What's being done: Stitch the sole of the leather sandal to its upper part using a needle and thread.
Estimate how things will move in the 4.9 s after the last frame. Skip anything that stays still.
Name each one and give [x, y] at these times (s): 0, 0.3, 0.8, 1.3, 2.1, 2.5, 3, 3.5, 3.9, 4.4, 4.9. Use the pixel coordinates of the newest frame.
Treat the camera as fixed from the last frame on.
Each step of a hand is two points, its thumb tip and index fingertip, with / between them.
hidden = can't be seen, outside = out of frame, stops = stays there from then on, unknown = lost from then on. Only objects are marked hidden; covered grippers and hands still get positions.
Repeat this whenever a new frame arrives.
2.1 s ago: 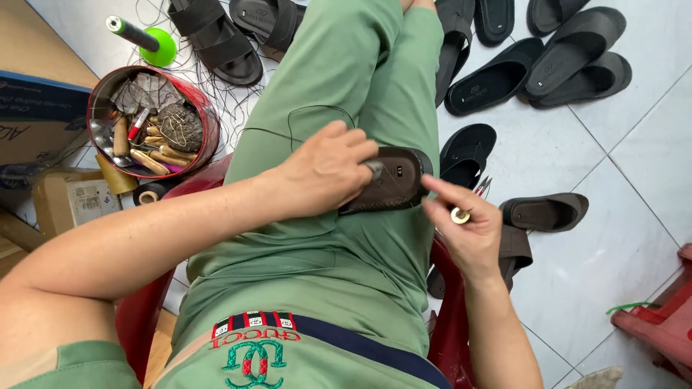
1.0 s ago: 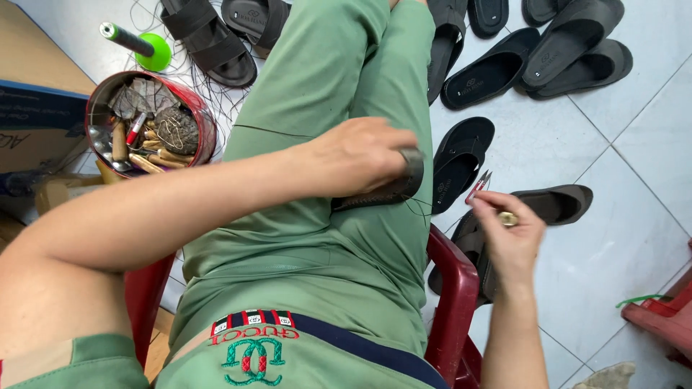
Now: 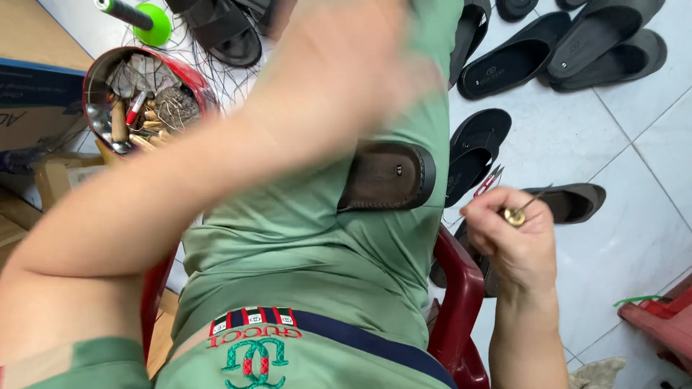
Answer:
brown leather sandal: [384, 176] [384, 176] [380, 184] [395, 183] [411, 191] [399, 193] [396, 184] [388, 155] [388, 155] [388, 155] [372, 180]
brass-collared stitching awl: [514, 216] [447, 228] [430, 217] [441, 226] [495, 249] [470, 222] [553, 229] [469, 201] [508, 190] [436, 213] [438, 213]
black thread: [441, 206] [325, 102] [324, 56] [316, 97] [322, 96] [321, 97] [432, 214] [438, 153] [298, 85] [310, 44] [305, 49]
right hand: [468, 215]/[469, 213] [444, 241]/[438, 208] [437, 237]/[430, 207] [427, 228]/[438, 208] [491, 244]/[471, 248] [425, 213]/[428, 191] [526, 215]/[531, 212] [433, 202]/[431, 204] [488, 195]/[483, 175] [445, 235]/[432, 200] [430, 220]/[436, 212]

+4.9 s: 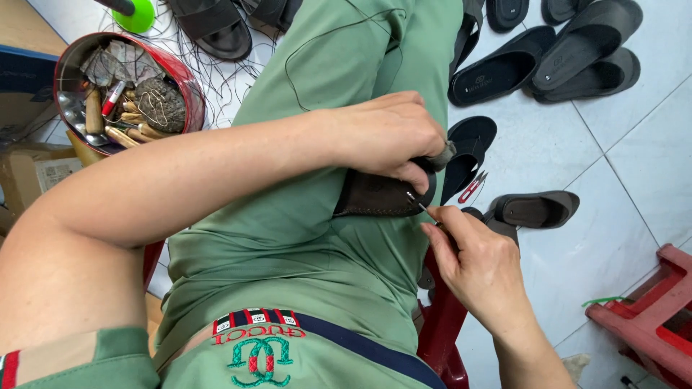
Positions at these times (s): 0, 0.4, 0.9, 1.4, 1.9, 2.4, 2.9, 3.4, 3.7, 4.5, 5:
brown leather sandal: [378, 191] [407, 184] [416, 195] [388, 191] [408, 195] [388, 184] [388, 184] [388, 184] [384, 186] [398, 191] [408, 202]
brass-collared stitching awl: [437, 221] [446, 227] [461, 234] [492, 256] [518, 225] [467, 223] [520, 206] [437, 209] [438, 209] [448, 218] [503, 230]
black thread: [308, 49] [308, 106] [294, 109] [298, 75] [295, 117] [436, 192] [449, 203] [370, 127] [330, 53] [318, 94] [328, 98]
left hand: [423, 196]/[414, 161] [387, 229]/[379, 230] [416, 203]/[413, 185] [388, 158]/[368, 157] [412, 192]/[381, 188] [454, 149]/[464, 161] [466, 74]/[398, 30] [391, 75]/[379, 71] [422, 187]/[416, 168] [411, 191]/[405, 189] [401, 185]/[404, 184]
right hand: [429, 229]/[435, 221] [432, 231]/[438, 211] [461, 248]/[443, 209] [453, 275]/[454, 224] [495, 220]/[491, 224] [430, 229]/[431, 228] [474, 205]/[475, 209] [453, 232]/[435, 201] [451, 233]/[438, 198] [433, 226]/[438, 195] [485, 230]/[468, 234]

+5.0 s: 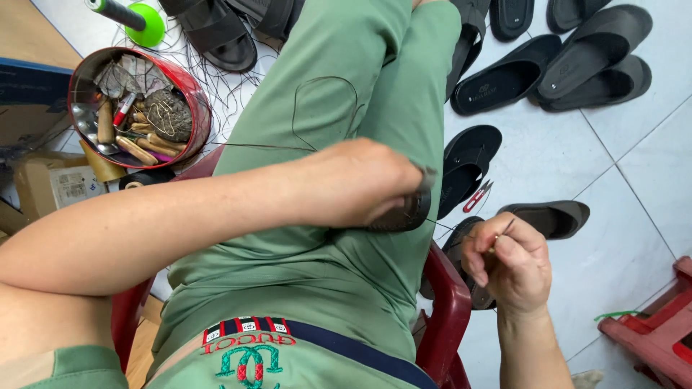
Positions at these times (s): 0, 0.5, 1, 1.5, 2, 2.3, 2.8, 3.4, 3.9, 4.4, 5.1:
brown leather sandal: [400, 213] [394, 206] [390, 194] [380, 185] [370, 229] [337, 237] [353, 270] [362, 280] [362, 274] [369, 251] [369, 251]
brass-collared stitching awl: [496, 242] [453, 220] [509, 226] [466, 198] [438, 285] [400, 299] [477, 352] [390, 317] [387, 317] [400, 317] [414, 339]
black thread: [319, 108] [326, 100] [439, 219] [427, 150] [281, 171] [266, 164] [257, 247] [248, 202] [248, 202] [263, 218] [258, 242]
left hand: [393, 195]/[395, 194] [399, 189]/[382, 193] [374, 229]/[356, 231] [460, 80]/[445, 86] [368, 281]/[338, 295] [327, 332]/[313, 324] [378, 357]/[418, 310] [364, 266]/[377, 238] [383, 289]/[375, 255] [362, 299]/[353, 271] [372, 296]/[372, 281]
right hand: [479, 242]/[462, 245] [416, 212]/[415, 200] [468, 235]/[483, 205] [431, 197]/[432, 202] [403, 278]/[419, 236] [374, 293]/[391, 256] [430, 338]/[450, 294] [394, 335]/[389, 308] [390, 333]/[391, 308] [391, 322]/[396, 304] [412, 344]/[406, 311]

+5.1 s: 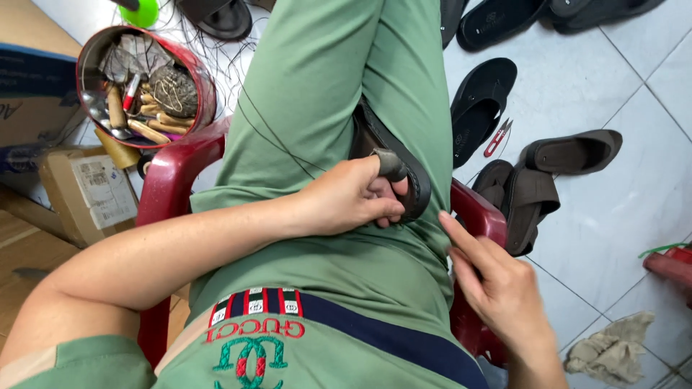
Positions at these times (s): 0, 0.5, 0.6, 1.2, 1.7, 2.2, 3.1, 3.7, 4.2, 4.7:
brown leather sandal: [391, 162] [387, 179] [388, 169] [383, 169] [379, 168] [379, 168] [387, 164] [390, 179] [398, 180] [384, 161]
brass-collared stitching awl: [452, 247] [459, 251] [453, 239] [499, 222] [456, 216] [434, 225] [436, 225] [442, 235] [461, 233] [591, 196]
black thread: [276, 135] [245, 129] [265, 139] [420, 226] [404, 164] [313, 118] [303, 94] [312, 91] [305, 91] [460, 197]
left hand: [402, 207]/[399, 193] [381, 174]/[358, 166] [372, 190]/[351, 188] [367, 224]/[344, 212] [413, 90]/[388, 93] [321, 13]/[325, 31] [384, 222]/[375, 205] [381, 177]/[373, 175] [377, 176]/[377, 171] [381, 201]/[376, 196]
right hand: [450, 255]/[439, 218] [420, 264]/[420, 231] [412, 235]/[409, 215] [456, 235]/[464, 202] [421, 216]/[420, 217] [442, 240]/[430, 204] [426, 232]/[432, 214] [440, 243]/[432, 207] [425, 239]/[420, 215] [577, 195]/[583, 217]

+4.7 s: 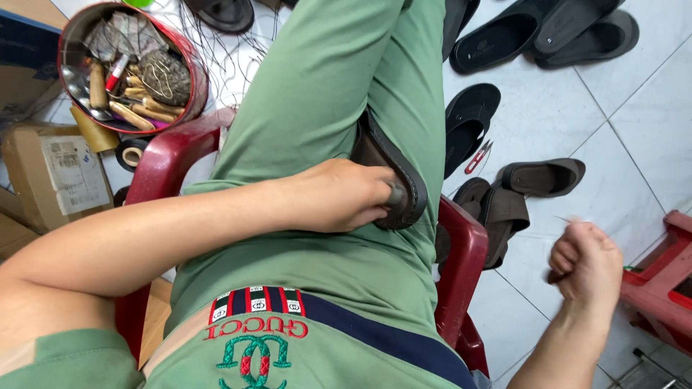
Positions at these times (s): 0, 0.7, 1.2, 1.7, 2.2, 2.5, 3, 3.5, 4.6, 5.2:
brown leather sandal: [391, 173] [385, 179] [385, 179] [404, 195] [382, 164] [386, 164] [394, 187] [381, 152] [380, 181] [400, 192]
brass-collared stitching awl: [569, 224] [461, 223] [440, 219] [428, 225] [440, 230] [431, 233] [468, 263] [434, 226] [505, 214] [429, 218]
black thread: [454, 214] [422, 164] [340, 126] [347, 81] [337, 87] [335, 95] [334, 84] [327, 102] [441, 207] [317, 79]
left hand: [383, 211]/[378, 206] [425, 101]/[411, 108] [379, 51]/[376, 76] [395, 230]/[391, 185] [387, 235]/[396, 230] [396, 222]/[399, 204] [372, 190]/[372, 188] [403, 211]/[369, 208] [382, 76]/[362, 86] [399, 210]/[391, 170]
right hand: [557, 221]/[560, 242] [425, 223]/[422, 226] [451, 242]/[440, 206] [444, 248]/[428, 215] [426, 239]/[433, 219] [439, 248]/[428, 211] [465, 268]/[449, 240] [401, 224]/[404, 211] [463, 216]/[465, 220] [445, 241]/[427, 208]

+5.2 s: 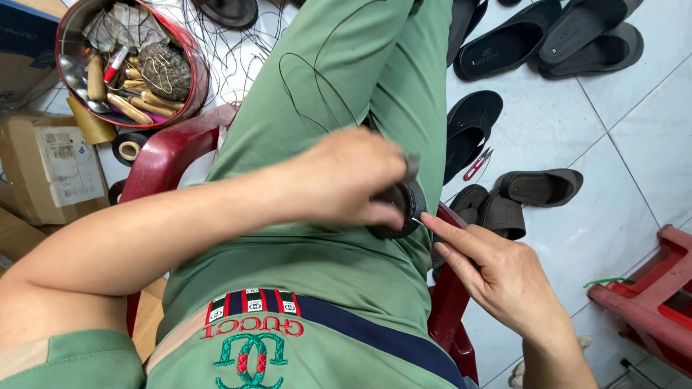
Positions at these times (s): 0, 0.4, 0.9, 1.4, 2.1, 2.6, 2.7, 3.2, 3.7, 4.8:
brown leather sandal: [398, 200] [395, 195] [390, 196] [394, 199] [394, 199] [385, 186] [384, 185] [381, 197] [381, 197] [382, 140]
brass-collared stitching awl: [426, 227] [428, 230] [435, 240] [479, 255] [487, 236] [445, 240] [496, 242] [456, 220] [463, 211] [403, 207]
black thread: [316, 78] [316, 78] [299, 90] [300, 108] [426, 218] [412, 225] [426, 222] [427, 188] [423, 168] [249, 67]
left hand: [396, 217]/[389, 177] [396, 236]/[393, 192] [397, 219]/[401, 209] [393, 215]/[396, 210] [398, 212]/[372, 207] [373, 216]/[351, 210] [367, 215]/[346, 210] [437, 150]/[447, 162] [422, 115]/[415, 122] [250, 131]/[257, 108]
right hand: [441, 251]/[424, 216] [430, 243]/[432, 233] [422, 247]/[425, 218] [460, 254]/[448, 255] [464, 233]/[470, 234] [420, 247]/[434, 222] [461, 240]/[467, 231] [427, 233]/[427, 232] [428, 211]/[426, 218] [381, 202]/[400, 158]

